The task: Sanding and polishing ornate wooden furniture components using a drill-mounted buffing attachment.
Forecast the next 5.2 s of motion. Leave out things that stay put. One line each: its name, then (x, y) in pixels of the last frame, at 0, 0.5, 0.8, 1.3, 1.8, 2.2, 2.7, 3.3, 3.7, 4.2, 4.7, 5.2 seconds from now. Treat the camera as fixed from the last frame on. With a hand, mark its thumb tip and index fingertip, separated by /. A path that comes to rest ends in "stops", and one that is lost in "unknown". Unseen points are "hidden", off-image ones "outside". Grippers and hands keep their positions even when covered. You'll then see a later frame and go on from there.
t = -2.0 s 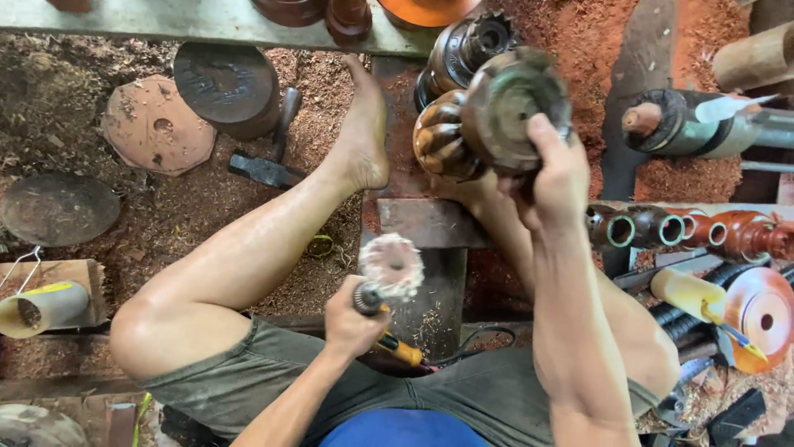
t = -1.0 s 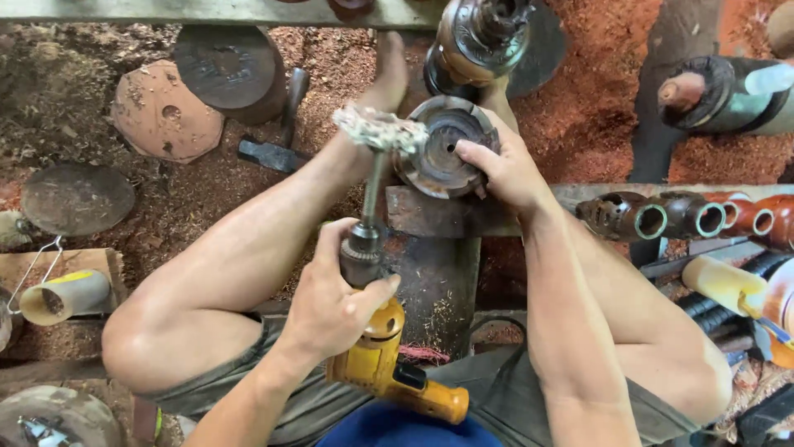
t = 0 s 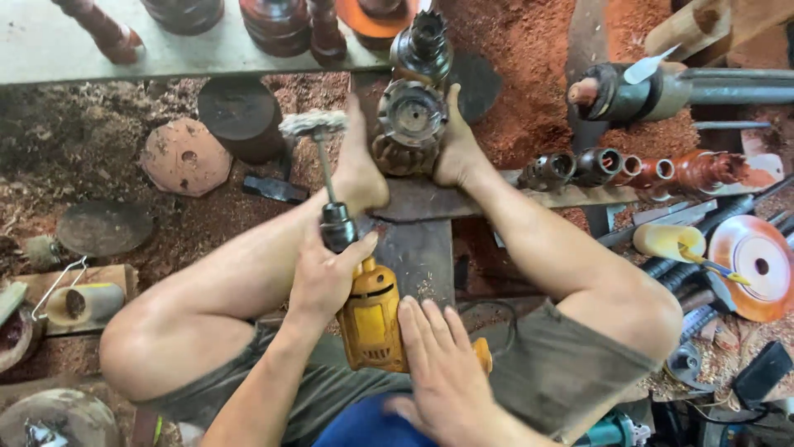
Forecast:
yellow electric drill with buffing wheel: (367, 296) (387, 229) (392, 232) (383, 247) (384, 238) (389, 248) (399, 238) (395, 246) (396, 231) (399, 255) (410, 209) (383, 219)
left hand: (370, 238)/(346, 224) (407, 196)/(399, 173) (411, 201)/(401, 177) (397, 213)/(389, 188) (393, 208)/(385, 187) (395, 215)/(390, 186) (409, 202)/(401, 180) (404, 207)/(398, 178) (402, 194)/(396, 173) (411, 217)/(403, 192) (425, 176)/(416, 156) (393, 188)/(384, 166)
right hand: (390, 386)/(407, 298) (400, 318)/(426, 244) (389, 311)/(427, 242) (389, 327)/(419, 258) (402, 320)/(421, 247) (408, 326)/(428, 252) (425, 325)/(438, 248) (429, 321)/(435, 244) (423, 305)/(434, 231) (424, 338)/(438, 261) (404, 283)/(443, 218) (394, 295)/(417, 225)

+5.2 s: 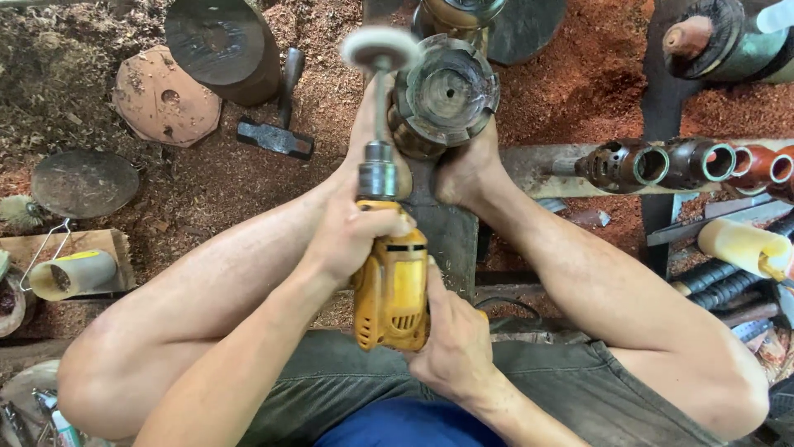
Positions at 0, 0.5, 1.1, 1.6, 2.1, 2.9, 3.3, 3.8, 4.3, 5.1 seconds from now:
yellow electric drill with buffing wheel: (392, 255) (331, 309) (332, 328) (364, 329) (441, 280) (415, 299) (418, 282) (424, 310) (424, 317) (423, 317)
carved glossy wooden urn-shaped piece: (440, 102) (446, 100) (455, 104) (445, 121) (443, 100) stops
left hand: (404, 225)/(395, 186) (328, 286)/(323, 233) (331, 302)/(328, 251) (375, 304)/(368, 249) (461, 250)/(444, 210) (427, 264)/(420, 225) (429, 246)/(420, 210) (437, 278)/(427, 240) (438, 286)/(428, 246) (435, 288)/(429, 238)
right hand: (404, 336)/(435, 260) (467, 115)/(473, 118) (467, 67)/(446, 43) (447, 108)/(424, 90) (454, 360)/(491, 292) (438, 376)/(463, 305) (437, 360)/(465, 286) (447, 384)/(471, 316) (470, 77)/(430, 87) (474, 66)/(429, 86)

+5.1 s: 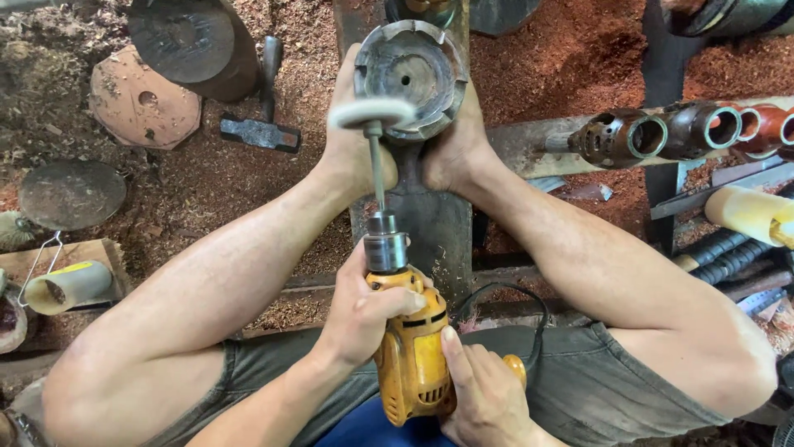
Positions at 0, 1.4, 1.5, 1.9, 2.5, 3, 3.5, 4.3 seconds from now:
yellow electric drill with buffing wheel: (407, 325) (322, 344) (326, 345) (355, 321) (423, 280) (411, 293) (430, 307) (419, 312)
left hand: (414, 297)/(409, 245) (317, 315)/(307, 275) (323, 319)/(314, 277) (361, 290)/(346, 245) (431, 245)/(420, 208) (417, 262)/(406, 220) (436, 278)/(425, 236) (426, 281)/(413, 244)
right hand: (444, 60)/(401, 83) (448, 33)/(418, 11) (437, 43)/(408, 23) (415, 87)/(410, 58) (445, 65)/(395, 65) (423, 72)/(390, 68) (446, 67)/(397, 74) (439, 79)/(397, 86)

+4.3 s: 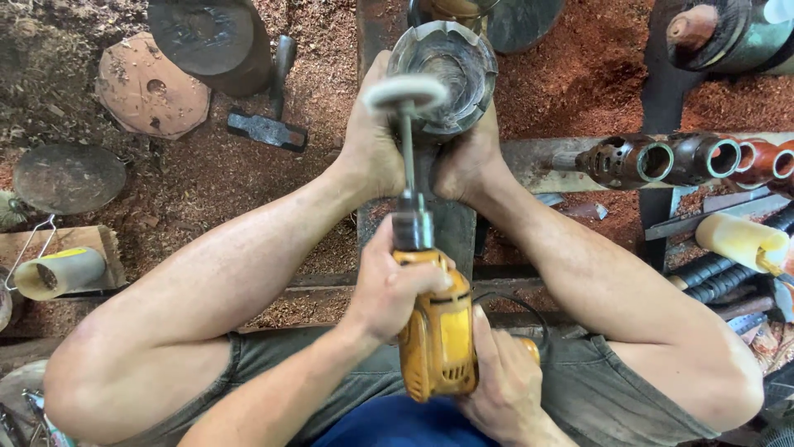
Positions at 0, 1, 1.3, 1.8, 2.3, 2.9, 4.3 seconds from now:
yellow electric drill with buffing wheel: (432, 304) (403, 320) (441, 295) (437, 264) (469, 276) (468, 260) (422, 301)
left hand: (442, 273)/(428, 237) (405, 292)/(392, 250) (447, 264)/(433, 225) (450, 230)/(441, 196) (498, 251)/(482, 214) (501, 236)/(481, 207) (445, 281)/(425, 244)
right hand: (464, 77)/(419, 82) (430, 374)/(449, 318) (444, 357)/(488, 304) (458, 339)/(485, 276) (458, 350)/(507, 299) (446, 326)/(505, 286) (421, 352)/(472, 310)

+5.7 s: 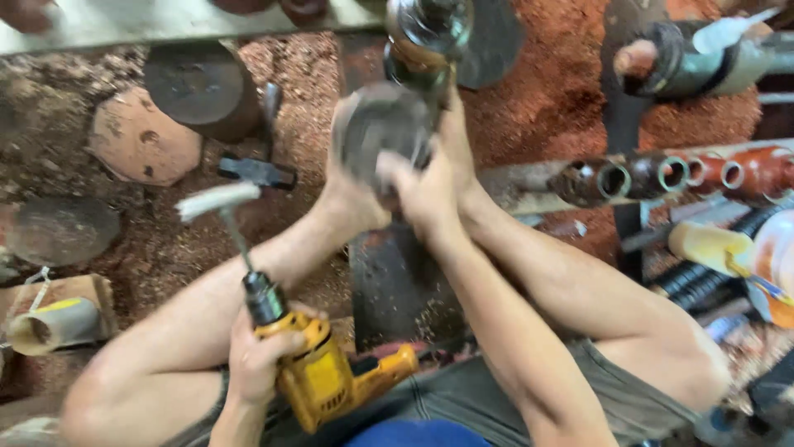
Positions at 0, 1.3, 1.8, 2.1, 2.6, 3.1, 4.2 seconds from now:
yellow electric drill with buffing wheel: (304, 358) (268, 331) (270, 344) (283, 354) (393, 410) (490, 428) (455, 430)
carved glossy wooden urn-shaped piece: (387, 139) (403, 182) (427, 179) (405, 173) (404, 158) stops
left hand: (301, 335)/(293, 287) (263, 322)/(255, 275) (266, 333)/(257, 281) (275, 338)/(270, 287) (389, 382)/(376, 323) (516, 404)/(496, 362) (442, 405)/(430, 349)
right hand: (391, 161)/(405, 138) (419, 267)/(407, 236) (441, 256)/(443, 233) (461, 253)/(436, 218) (469, 387)/(479, 336) outside outside/(505, 444)

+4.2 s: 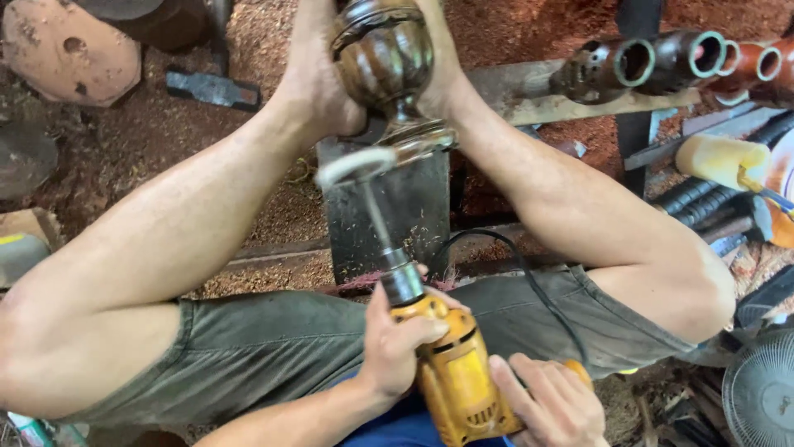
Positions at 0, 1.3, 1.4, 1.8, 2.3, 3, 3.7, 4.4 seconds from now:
yellow electric drill with buffing wheel: (447, 348) (337, 348) (326, 349) (365, 333) (471, 324) (453, 324) (421, 328) (438, 327)
left hand: (432, 323)/(418, 270) (320, 330)/(291, 271) (308, 329)/(278, 273) (356, 309)/(337, 247) (483, 289)/(464, 239) (465, 302)/(448, 264) (422, 301)/(409, 260) (425, 297)/(419, 251)
right hand: (503, 410)/(498, 357) (394, 156)/(384, 135) (404, 163)/(385, 149) (420, 166)/(434, 130) (421, 90)/(407, 104) (394, 19)/outside (347, 49)/outside (357, 135)/(370, 76)

